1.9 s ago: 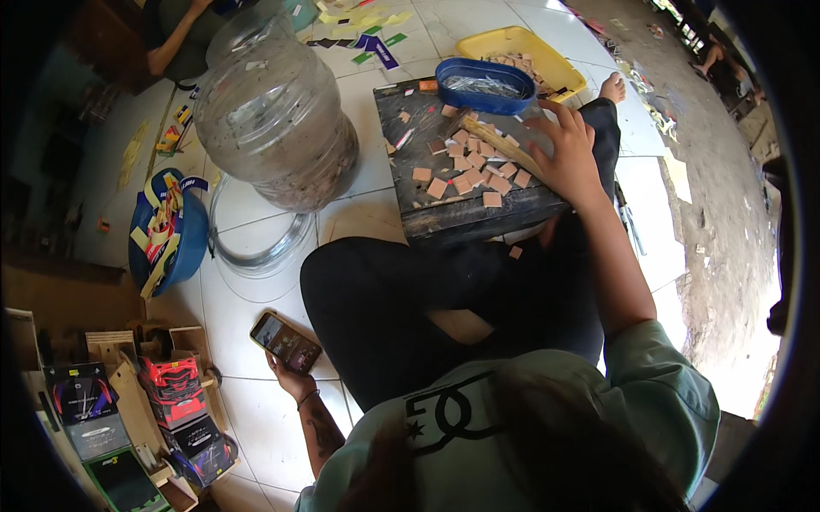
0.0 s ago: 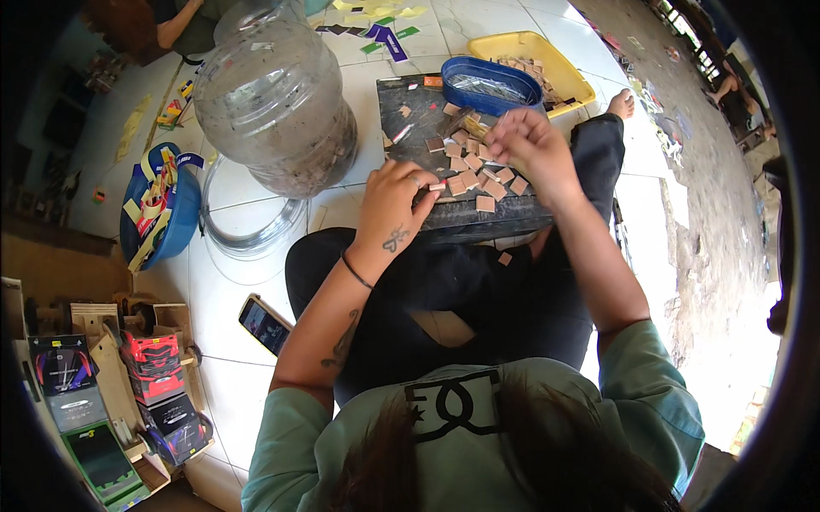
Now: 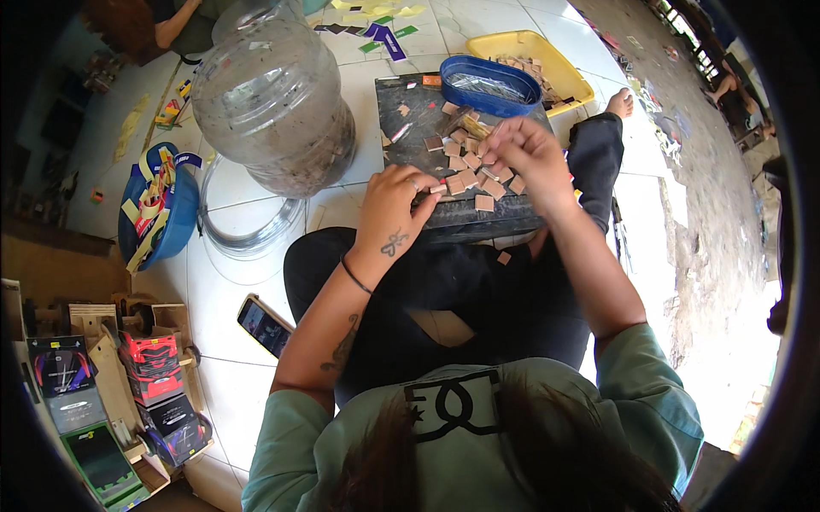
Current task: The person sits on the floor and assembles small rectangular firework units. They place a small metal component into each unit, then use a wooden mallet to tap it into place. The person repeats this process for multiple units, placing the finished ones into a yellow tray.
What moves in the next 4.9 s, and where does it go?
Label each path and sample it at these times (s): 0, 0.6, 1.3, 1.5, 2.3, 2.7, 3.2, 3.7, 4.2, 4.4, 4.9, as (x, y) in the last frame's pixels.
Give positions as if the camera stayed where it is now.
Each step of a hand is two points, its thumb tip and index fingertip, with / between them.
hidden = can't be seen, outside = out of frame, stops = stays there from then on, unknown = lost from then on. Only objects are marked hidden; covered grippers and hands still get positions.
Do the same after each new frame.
wooden-handled hammer: (477, 128) (477, 128) (477, 128) (477, 128) (528, 165) (537, 209) (542, 220) (547, 193) (557, 204) stops
small red and white tube: (438, 188) (445, 200) (445, 201) (445, 201) (443, 189) (442, 190) (443, 190) (443, 189) (473, 241) (460, 240) (454, 226)
short metal wire pin: (488, 166) (453, 192) (448, 192) (447, 193) hidden hidden hidden hidden (475, 227) (460, 229) (455, 217)
left hand: (437, 198)/(435, 190) (444, 207)/(440, 199) (444, 208)/(441, 201) (444, 208)/(440, 201) (447, 196)/(442, 199) (444, 193)/(440, 194) (446, 196)/(439, 197) (444, 193)/(443, 192) (473, 248)/(466, 248) (464, 247)/(461, 248) (454, 229)/(459, 241)
right hand: (494, 135)/(491, 133) (460, 188)/(461, 184) (456, 191)/(456, 183) (454, 191)/(455, 185) (576, 230)/(578, 193) (594, 305)/(593, 262) (601, 317)/(600, 272) (592, 261)/(591, 225) (506, 234)/(508, 212) (464, 222)/(465, 220) (461, 202)/(462, 211)

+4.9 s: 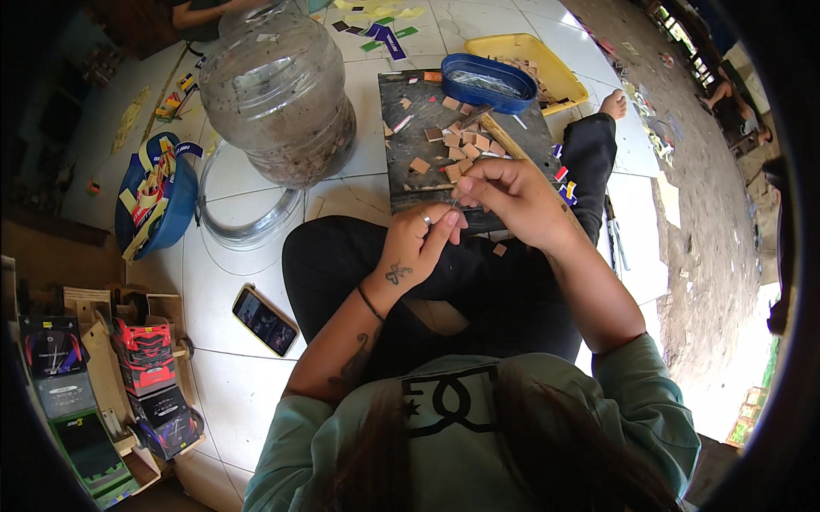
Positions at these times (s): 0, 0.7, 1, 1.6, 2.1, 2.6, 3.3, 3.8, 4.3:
wooden-handled hammer: (516, 152) (532, 170) (534, 162) (528, 206) (533, 196) (545, 184) (510, 239) (518, 236) (557, 190)
small red and white tube: (454, 211) (445, 175) (445, 170) (444, 167) (443, 167) (439, 170) hidden hidden (430, 190)
left hand: (454, 213)/(458, 226) (446, 183)/(443, 182) (445, 174)/(440, 175) (446, 172)/(440, 173) (444, 173)/(438, 175) (435, 173)/(425, 173) (421, 203)/(425, 192) (421, 201)/(421, 195) (424, 200)/(427, 185)
right hand: (461, 186)/(461, 196) (557, 218)/(567, 180) (572, 237)/(574, 204) (590, 297)/(591, 254) (591, 287)/(591, 245) (593, 278)/(594, 239) (564, 304)/(559, 268) (573, 309)/(567, 272) (592, 285)/(595, 246)

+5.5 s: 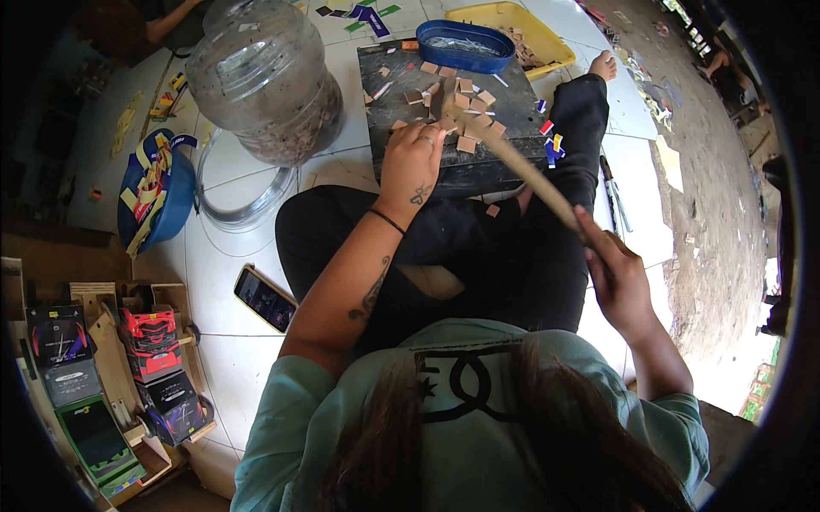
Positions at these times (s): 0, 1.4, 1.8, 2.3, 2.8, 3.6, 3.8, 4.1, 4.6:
wooden-handled hammer: (520, 164) (550, 128) (535, 137) (546, 141) stops
small brown square piece: hidden (434, 131) (454, 152) hidden hidden hidden hidden hidden hidden
left hand: (443, 135)/(437, 133) (438, 144)/(436, 138) (451, 139)/(451, 133) (441, 102)/(428, 88) (430, 107)/(419, 98) (432, 160)/(429, 151) (433, 159)/(428, 151) (434, 159)/(428, 153) (438, 149)/(432, 146)
right hand: (589, 251)/(582, 204) (600, 210)/(598, 171) (572, 176)/(577, 142) (529, 21)/(533, 17) (465, 55)/(471, 52) (446, 128)/(444, 124) (443, 143)/(441, 139) (442, 143)/(441, 140) (459, 141)/(460, 123)

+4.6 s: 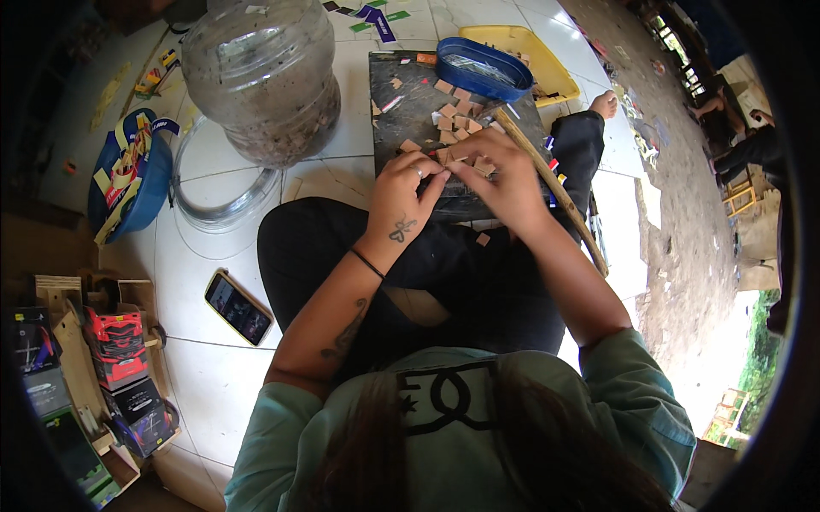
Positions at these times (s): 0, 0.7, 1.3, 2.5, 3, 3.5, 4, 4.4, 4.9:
wooden-handled hammer: (551, 180) (530, 184) (525, 203) (543, 181) (482, 198) (503, 183) (519, 177) (525, 191) (520, 188)
small red and white tube: (443, 170) (440, 167) (441, 169) (434, 154) (409, 162) (410, 160) (408, 169) (431, 148) hidden
left hand: (445, 175)/(439, 172) (442, 172)/(436, 172) (441, 174)/(437, 174) (426, 168)/(422, 163) (405, 181)/(404, 171) (401, 177)/(403, 168) (408, 169)/(404, 162) (431, 156)/(426, 154) (434, 154)/(425, 158)
right hand: (468, 170)/(472, 151) (585, 269)/(582, 227) (582, 277)/(580, 231) (583, 264)/(580, 220) (529, 261)/(521, 219) (537, 243)/(534, 201) (551, 248)/(551, 207) (566, 268)/(564, 223) (568, 270)/(564, 224)

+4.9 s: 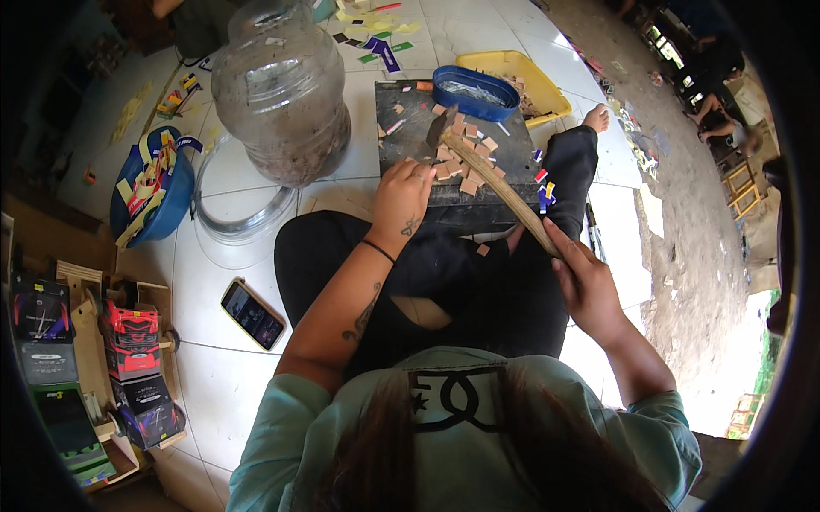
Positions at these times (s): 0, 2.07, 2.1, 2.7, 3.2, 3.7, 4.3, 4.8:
wooden-handled hammer: (504, 191) (440, 188) (438, 188) (431, 185) (442, 194) (441, 202) (435, 176) (435, 176)
short metal wire pin: hidden hidden hidden hidden (478, 89) (492, 116) (474, 150) (421, 186)
left hand: (432, 170)/(425, 173) (435, 164)/(434, 148) (432, 162)/(430, 145) (408, 140)/(385, 148) (423, 146)/(411, 147) (461, 145)/(450, 135) (422, 189)/(420, 183) (414, 200)/(410, 191)
right hand: (556, 265)/(546, 220) (536, 73)/(538, 69) (527, 75)/(530, 66) (470, 104)/(477, 106) (479, 92)/(477, 90) (497, 111)/(492, 109) (475, 160)/(473, 151) (426, 182)/(428, 180)

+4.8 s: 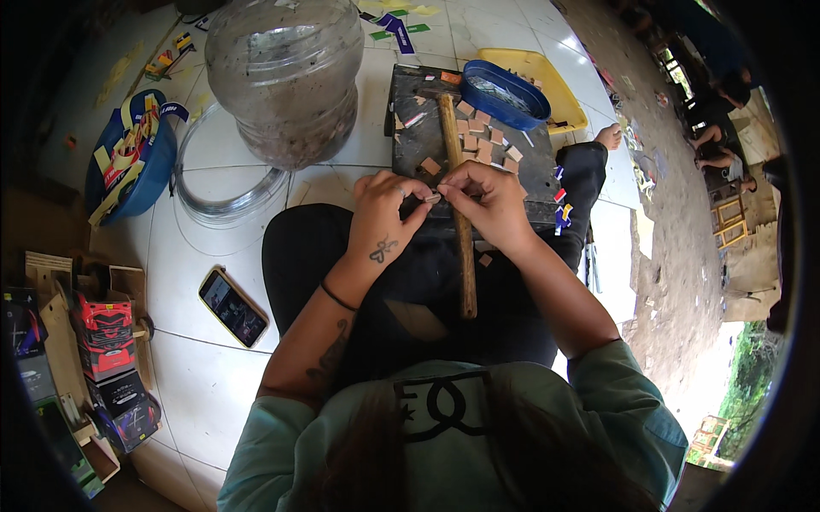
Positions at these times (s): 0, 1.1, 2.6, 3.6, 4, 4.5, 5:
wooden-handled hammer: (457, 179) (461, 198) (515, 238) (475, 184) stops
small red and white tube: (432, 198) (440, 192) (436, 188) (478, 183) hidden hidden hidden
small red and white tube: hidden hidden hidden hidden hidden (468, 122) (434, 197)
small brown square piece: hidden hidden hidden (487, 203) (531, 77) hidden hidden
left hand: (426, 206)/(424, 196) (437, 193)/(433, 191) (432, 194)/(431, 193) (480, 179)/(477, 173) (455, 136)/(446, 117) (468, 129)/(468, 113) (435, 202)/(431, 193)
right hand: (445, 189)/(447, 187) (457, 239)/(484, 198) (569, 321)/(571, 280) (499, 208)/(495, 187) (531, 87)/(534, 77) (495, 91)/(495, 90) (509, 119)/(505, 118)

